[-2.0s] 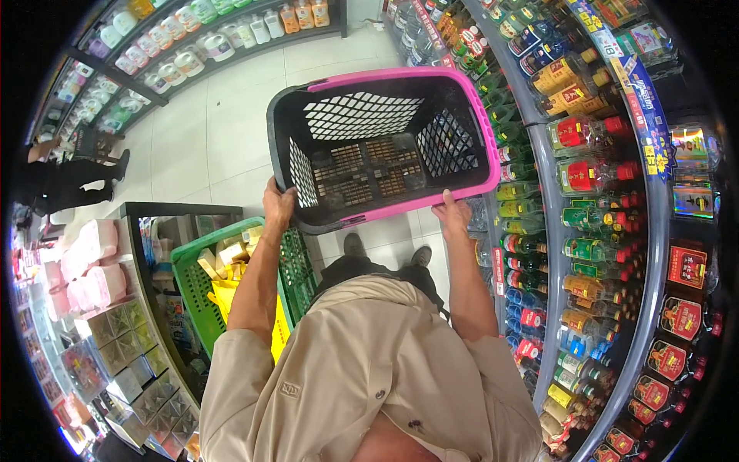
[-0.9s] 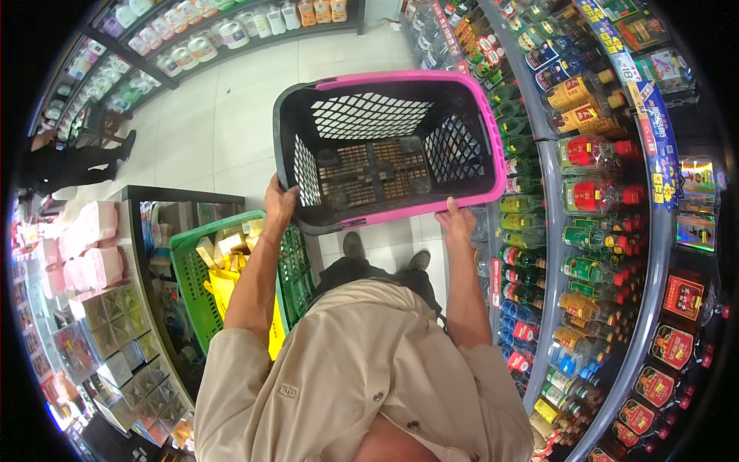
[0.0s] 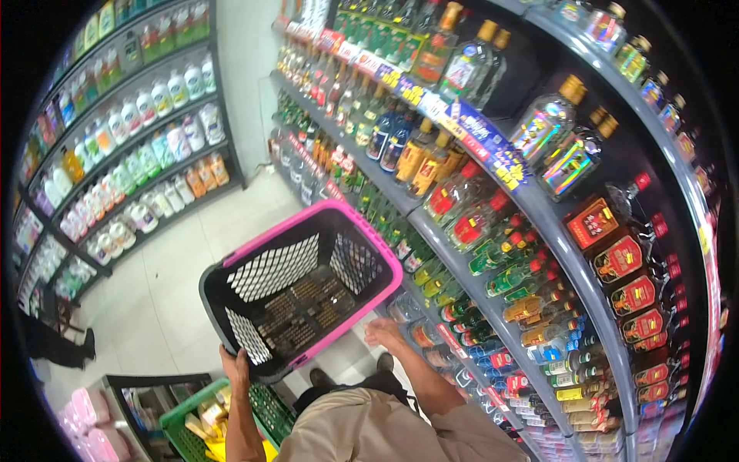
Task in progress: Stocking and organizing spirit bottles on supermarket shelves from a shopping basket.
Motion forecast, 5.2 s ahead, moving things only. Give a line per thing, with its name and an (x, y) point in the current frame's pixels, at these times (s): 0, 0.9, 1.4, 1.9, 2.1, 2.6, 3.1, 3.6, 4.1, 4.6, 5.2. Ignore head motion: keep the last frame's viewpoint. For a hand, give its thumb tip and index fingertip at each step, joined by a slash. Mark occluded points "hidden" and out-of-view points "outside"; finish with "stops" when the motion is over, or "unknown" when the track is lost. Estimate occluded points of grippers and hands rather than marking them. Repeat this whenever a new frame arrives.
clear gold-capped spirit bottle with white and green label: (466, 67) (466, 67) (466, 67) (461, 67) (459, 70) (459, 69) (458, 64) (464, 34) (394, 74) (282, 248) (293, 283)
left hand: (242, 351)/(223, 342) (298, 283)/(281, 260) (381, 159)/(364, 132) (463, 102)/(430, 74) (467, 102)/(437, 75) (468, 104)/(443, 77) (468, 101)/(439, 66) (473, 74)/(438, 27) (381, 128)/(330, 72) (289, 289)/(245, 261) (295, 307)/(276, 306)
right hand: (366, 325)/(368, 328) (443, 231)/(445, 219) (490, 58)/(502, 51) (480, 31)/(496, 34) (475, 32)/(490, 34) (473, 36)/(487, 38) (476, 34)/(487, 34) (492, 1)/outside (422, 35)/(432, 0) (270, 251)/(265, 233) (283, 280)/(276, 267)

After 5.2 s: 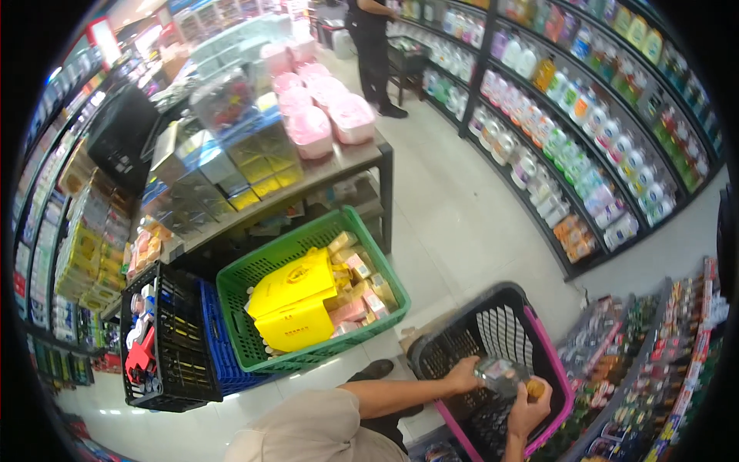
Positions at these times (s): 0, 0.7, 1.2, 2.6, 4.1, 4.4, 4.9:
clear gold-capped spirit bottle with white and green label: (503, 377) (476, 349) (464, 332) (460, 327) (467, 338) stops
left hand: (482, 382)/(483, 361) (462, 357)/(466, 356) (454, 339)/(456, 336) (451, 334)/(451, 331) (465, 345)/(465, 342) (484, 384)/(487, 377) (488, 457)/(494, 453)
right hand: (523, 387)/(535, 379) (486, 353)/(498, 350) (471, 337)/(482, 332) (465, 329)/(473, 326) (490, 371)/(495, 368) (499, 431)/(506, 429) outside

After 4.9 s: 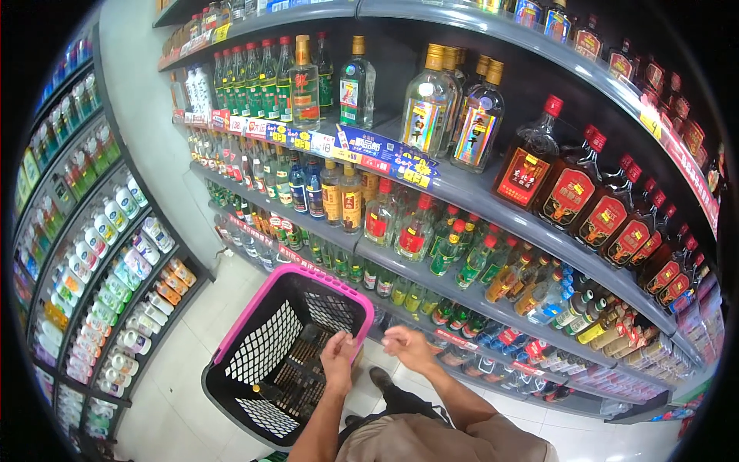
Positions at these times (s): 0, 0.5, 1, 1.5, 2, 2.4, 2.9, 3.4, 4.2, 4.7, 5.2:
clear gold-capped spirit bottle with holographic yellow label: (427, 111) (427, 111) (420, 105) (418, 105) (427, 94) (434, 87) (384, 109) (288, 317) (284, 388) (291, 399) (299, 404)
left hand: (348, 339)/(344, 333) (394, 207)/(353, 178) (447, 145)/(390, 110) (439, 141)/(395, 111) (446, 133)/(400, 99) (456, 129)/(401, 86) (400, 172)/(335, 100) (306, 347)/(259, 310) (297, 396)/(293, 393) (298, 407)/(299, 401) (308, 403)/(313, 407)
right hand: (383, 342)/(384, 334) (462, 139)/(474, 122) (434, 75)/(450, 65) (426, 73)/(435, 69) (437, 64)/(446, 54) (451, 55)/(461, 37) (414, 50)/(406, 9) (287, 318)/(275, 297) (280, 384)/(271, 375) (289, 397)/(281, 389) (298, 404)/(288, 399)

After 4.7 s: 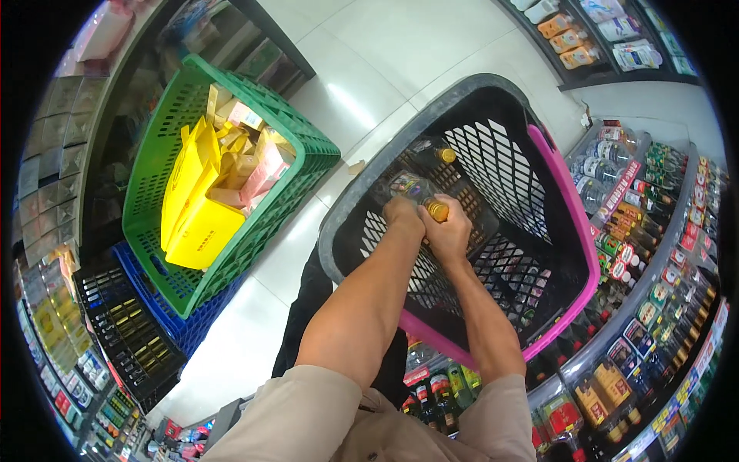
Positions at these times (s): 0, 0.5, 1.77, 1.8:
left hand: (399, 197)/(406, 196) (399, 205)/(391, 206) (399, 199)/(392, 198) (397, 196)/(391, 194)
right hand: (422, 208)/(438, 198) (405, 204)/(416, 190) (396, 199)/(403, 185) (396, 199)/(403, 184)

